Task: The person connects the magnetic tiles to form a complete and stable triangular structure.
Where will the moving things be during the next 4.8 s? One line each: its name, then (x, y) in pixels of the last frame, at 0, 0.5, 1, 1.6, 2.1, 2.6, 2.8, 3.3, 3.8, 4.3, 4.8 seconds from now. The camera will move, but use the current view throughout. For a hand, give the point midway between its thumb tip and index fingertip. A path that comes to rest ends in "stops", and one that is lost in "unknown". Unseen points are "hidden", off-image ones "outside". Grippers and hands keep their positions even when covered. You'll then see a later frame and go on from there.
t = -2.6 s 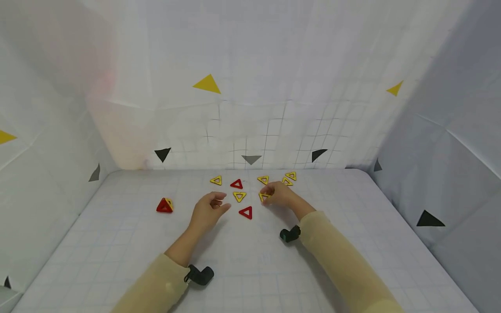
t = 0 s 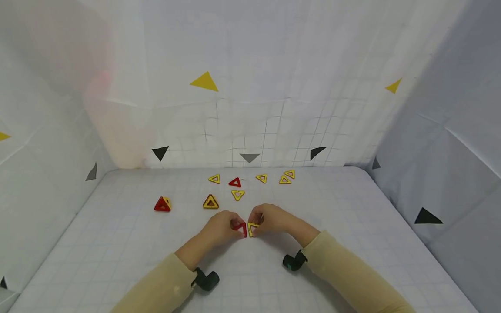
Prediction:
yellow triangular magnetic tile: (285, 180) (285, 180) (285, 180) (285, 180) (285, 180) (285, 180) (285, 180) (284, 180) (284, 183) (281, 191) (275, 198)
right hand: (257, 230) (256, 231) (256, 232) (257, 232) (269, 214) (289, 187) (290, 183) (288, 179) (287, 183) (285, 190) (282, 197)

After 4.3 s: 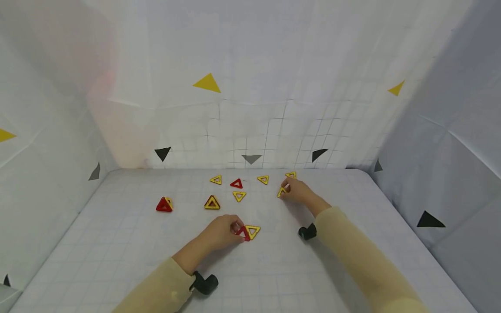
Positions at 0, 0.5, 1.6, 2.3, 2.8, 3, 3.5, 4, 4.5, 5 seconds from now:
yellow triangular magnetic tile: (283, 192) (276, 199) (270, 218) (268, 225) (263, 228) stops
right hand: (287, 192) (283, 198) (276, 217) (272, 225) (268, 227) (267, 227) (266, 230) stops

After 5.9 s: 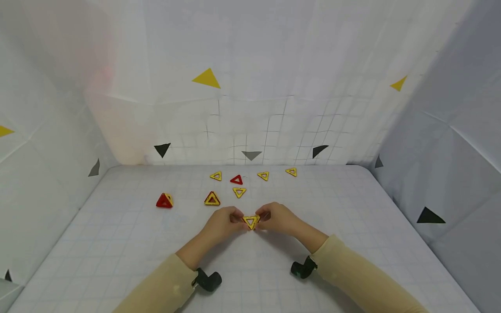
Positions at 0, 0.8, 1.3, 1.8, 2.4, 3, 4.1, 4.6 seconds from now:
right hand: (260, 222) (259, 222) (257, 223) (257, 223) (257, 222) (259, 223) (290, 183) (298, 173)

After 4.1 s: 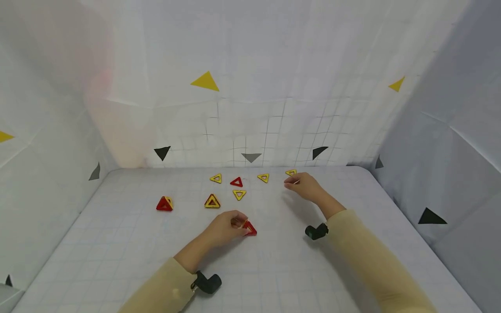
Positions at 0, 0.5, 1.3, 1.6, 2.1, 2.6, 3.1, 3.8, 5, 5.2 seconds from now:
yellow triangular magnetic tile: (291, 173) (291, 173) (292, 176) (293, 181) (293, 191) (291, 201) (285, 212) (276, 226) (259, 232) (257, 232)
right hand: (290, 185) (298, 174) (297, 178) (297, 183) (297, 193) (296, 201) (291, 214) (280, 228) (263, 234) (262, 235)

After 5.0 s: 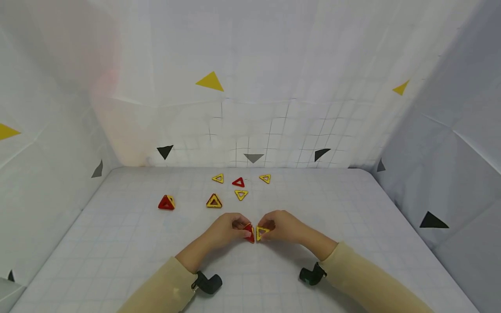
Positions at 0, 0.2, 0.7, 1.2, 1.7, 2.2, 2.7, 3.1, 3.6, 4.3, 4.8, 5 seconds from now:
red triangular magnetic tile: (249, 234) (249, 234) (250, 234) (250, 234) (250, 234) (251, 234) (251, 234) (251, 233) (251, 231) (258, 227) (269, 214) (270, 210)
left hand: (256, 230) (256, 230) (256, 231) (255, 231) (254, 231) (254, 231) (254, 231) (254, 230) (253, 229) (247, 225) (241, 216) (236, 206)
right hand: (265, 235) (264, 236) (263, 235) (262, 235) (260, 234) (257, 234) (258, 233) (257, 232) (257, 228) (262, 223) (272, 210) (274, 206)

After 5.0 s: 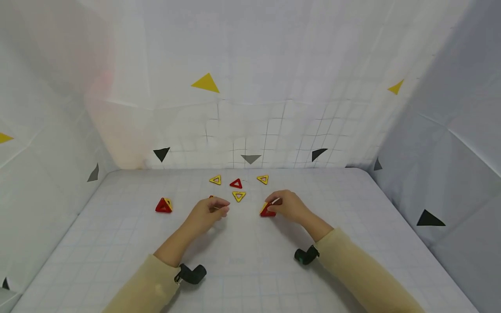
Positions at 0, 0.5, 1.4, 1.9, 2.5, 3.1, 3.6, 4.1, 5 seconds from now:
yellow triangular magnetic tile: (216, 180) (216, 180) (216, 180) (216, 180) (211, 181) (209, 180) (211, 194) (212, 209) (217, 235)
yellow triangular magnetic tile: (239, 197) (239, 197) (239, 197) (239, 197) (239, 197) (239, 196) (238, 196) (236, 198) (238, 220)
left hand: (234, 208) (221, 179) (221, 178) (223, 181) (219, 182) (217, 180) (221, 195) (220, 212) (225, 237)
right hand: (271, 207) (272, 202) (269, 200) (270, 198) (255, 196) (240, 196) (240, 197) (239, 199) (241, 221)

